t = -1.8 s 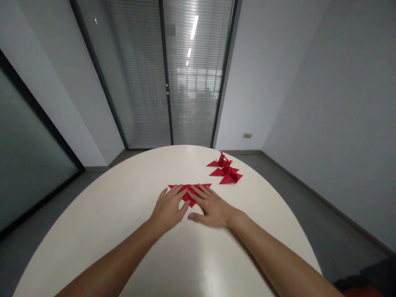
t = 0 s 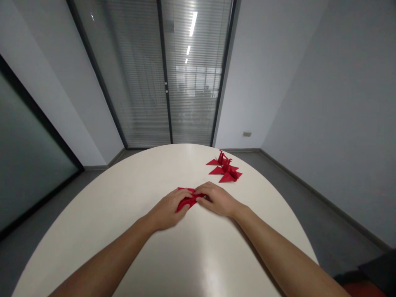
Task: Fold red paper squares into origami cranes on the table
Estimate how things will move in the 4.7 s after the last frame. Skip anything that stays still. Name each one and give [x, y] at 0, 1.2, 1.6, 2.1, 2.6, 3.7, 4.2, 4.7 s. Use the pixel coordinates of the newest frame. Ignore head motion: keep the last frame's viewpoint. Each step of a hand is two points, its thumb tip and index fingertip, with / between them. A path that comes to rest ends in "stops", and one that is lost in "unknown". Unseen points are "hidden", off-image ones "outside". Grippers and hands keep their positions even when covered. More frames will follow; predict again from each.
left hand: [188, 205]/[196, 198] [187, 199]/[195, 192] [185, 198]/[190, 192] [179, 191]/[183, 188] [175, 186]/[179, 183] [182, 196]/[188, 190] [186, 209]/[197, 195] [183, 203]/[192, 190]
right hand: [197, 199]/[193, 197] [198, 193]/[196, 186] [199, 192]/[195, 184] [201, 190]/[200, 168] [198, 192]/[202, 165] [197, 201]/[188, 196] [199, 195]/[190, 187] [200, 199]/[192, 191]

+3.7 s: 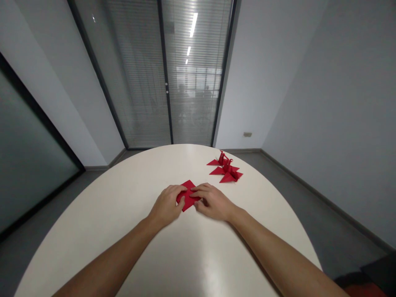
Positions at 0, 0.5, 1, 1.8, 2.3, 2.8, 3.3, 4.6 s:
left hand: [182, 197]/[188, 191] [186, 210]/[197, 196] [183, 204]/[192, 191] [184, 200]/[191, 193] [183, 201]/[190, 193] [179, 196]/[187, 193] [178, 197]/[186, 192] [182, 202]/[190, 196]
right hand: [197, 202]/[188, 197] [199, 196]/[190, 188] [200, 200]/[192, 192] [199, 202]/[194, 194] [199, 203]/[190, 194] [198, 203]/[190, 192] [200, 204]/[191, 194] [198, 200]/[191, 190]

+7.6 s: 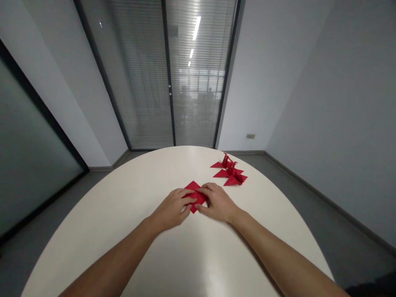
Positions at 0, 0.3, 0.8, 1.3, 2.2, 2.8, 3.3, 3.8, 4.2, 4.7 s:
left hand: [190, 206]/[200, 202] [192, 206]/[201, 202] [192, 208]/[200, 201] [191, 207]/[198, 195] [190, 208]/[192, 197] [189, 204]/[193, 197] [186, 195]/[189, 194] [185, 196]/[188, 194] [183, 196]/[187, 195] [190, 202]/[193, 202]
right hand: [197, 206]/[196, 191] [196, 210]/[196, 192] [195, 210]/[196, 188] [199, 206]/[194, 193] [203, 200]/[197, 198] [203, 197]/[200, 199] [201, 199]/[201, 201] [203, 201]/[195, 201] [202, 203]/[194, 202] [202, 201]/[197, 203]

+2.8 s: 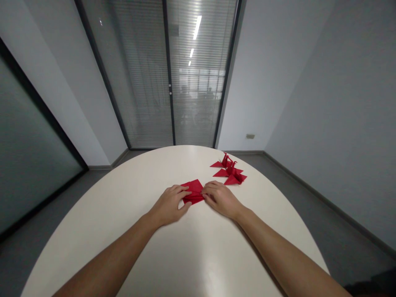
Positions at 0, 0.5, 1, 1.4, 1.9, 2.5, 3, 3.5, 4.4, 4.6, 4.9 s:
red origami paper: [194, 192] [194, 194] [193, 195] [192, 195] [193, 194] [194, 195] [195, 195] [198, 199] stops
left hand: [190, 202]/[194, 195] [187, 193]/[190, 192] [186, 194]/[189, 192] [184, 194]/[188, 193] [191, 200]/[193, 199] [190, 199]/[195, 200] [193, 206]/[198, 198] [196, 210]/[199, 202] stops
right hand: [204, 195]/[201, 197] [202, 197]/[202, 199] [204, 199]/[196, 199] [203, 201]/[195, 199] [203, 199]/[198, 201] [204, 203]/[202, 208] [205, 203]/[197, 204] [200, 208]/[197, 195] [202, 203]/[196, 191] [201, 201]/[196, 192] [202, 201]/[197, 187]

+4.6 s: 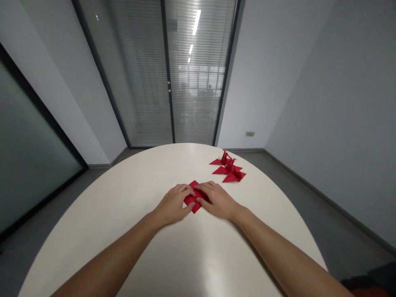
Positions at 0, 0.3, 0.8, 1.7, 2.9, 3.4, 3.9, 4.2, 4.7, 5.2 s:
red origami paper: [194, 196] [195, 196] [194, 198] [194, 198] [198, 201] [199, 203] [198, 207] [196, 209] [196, 210] [198, 204]
left hand: [193, 203]/[196, 198] [194, 205]/[197, 197] [192, 200]/[194, 183] [185, 196]/[191, 188] [187, 191]/[187, 188] [189, 190]/[192, 186] [189, 189]/[189, 185] [186, 190]/[187, 185] [189, 193]/[195, 189] [191, 199]/[197, 197]
right hand: [198, 199]/[194, 189] [199, 199]/[194, 184] [202, 197]/[199, 193] [211, 196]/[203, 196] [204, 190]/[206, 191] [204, 190]/[206, 190] [205, 188]/[201, 192] [205, 198]/[197, 192] [203, 196]/[197, 189] [206, 191]/[201, 187]

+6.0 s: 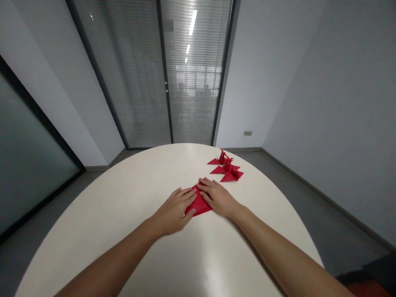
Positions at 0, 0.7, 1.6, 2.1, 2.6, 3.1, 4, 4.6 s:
red origami paper: [198, 202] [197, 197] [192, 194] [192, 189] [192, 191] [193, 188] [196, 196] [196, 195]
left hand: [194, 210]/[201, 196] [188, 205]/[199, 198] [190, 204]/[194, 196] [188, 199]/[194, 196] [185, 196]/[189, 195] [181, 191]/[183, 188] [180, 188]/[179, 180] [188, 200]/[195, 195]
right hand: [202, 194]/[195, 186] [199, 196]/[198, 183] [200, 206]/[195, 201] [199, 203]/[195, 195] [200, 194]/[198, 194] [203, 188]/[204, 186] [200, 185]/[201, 186] [203, 189]/[200, 179]

